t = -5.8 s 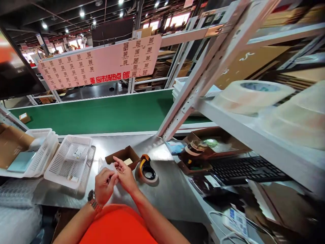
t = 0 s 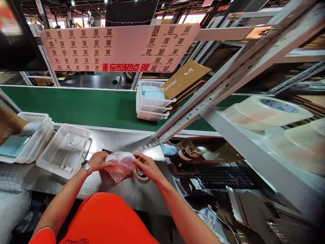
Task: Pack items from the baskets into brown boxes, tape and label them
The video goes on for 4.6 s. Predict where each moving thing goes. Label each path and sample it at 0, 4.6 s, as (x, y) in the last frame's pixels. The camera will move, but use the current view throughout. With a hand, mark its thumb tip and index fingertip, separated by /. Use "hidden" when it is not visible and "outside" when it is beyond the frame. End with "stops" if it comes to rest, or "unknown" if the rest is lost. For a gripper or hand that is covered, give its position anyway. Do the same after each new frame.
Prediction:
small brown cardboard box: (109, 172) (115, 165)
left hand: (114, 163)/(108, 162) (106, 154)/(105, 156)

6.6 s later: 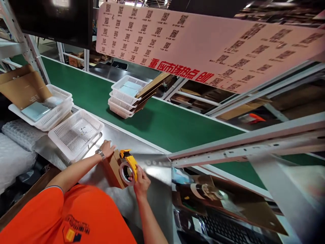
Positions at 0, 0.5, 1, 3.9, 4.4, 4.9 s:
small brown cardboard box: (115, 169) (112, 170) (113, 168) (118, 147) stops
yellow tape dispenser: (128, 168) (124, 167) (124, 168) (146, 180) stops
white shipping label: (84, 129) (84, 129) (84, 129) hidden (87, 138) (112, 161)
left hand: (116, 147)/(114, 148) (113, 147)/(111, 151) (110, 151)/(107, 152) unknown
right hand: (138, 167)/(134, 165) (124, 174)/(125, 167) (123, 173)/(124, 168) (124, 153)/(130, 154) (126, 165)/(129, 165) (115, 157)/(114, 161)

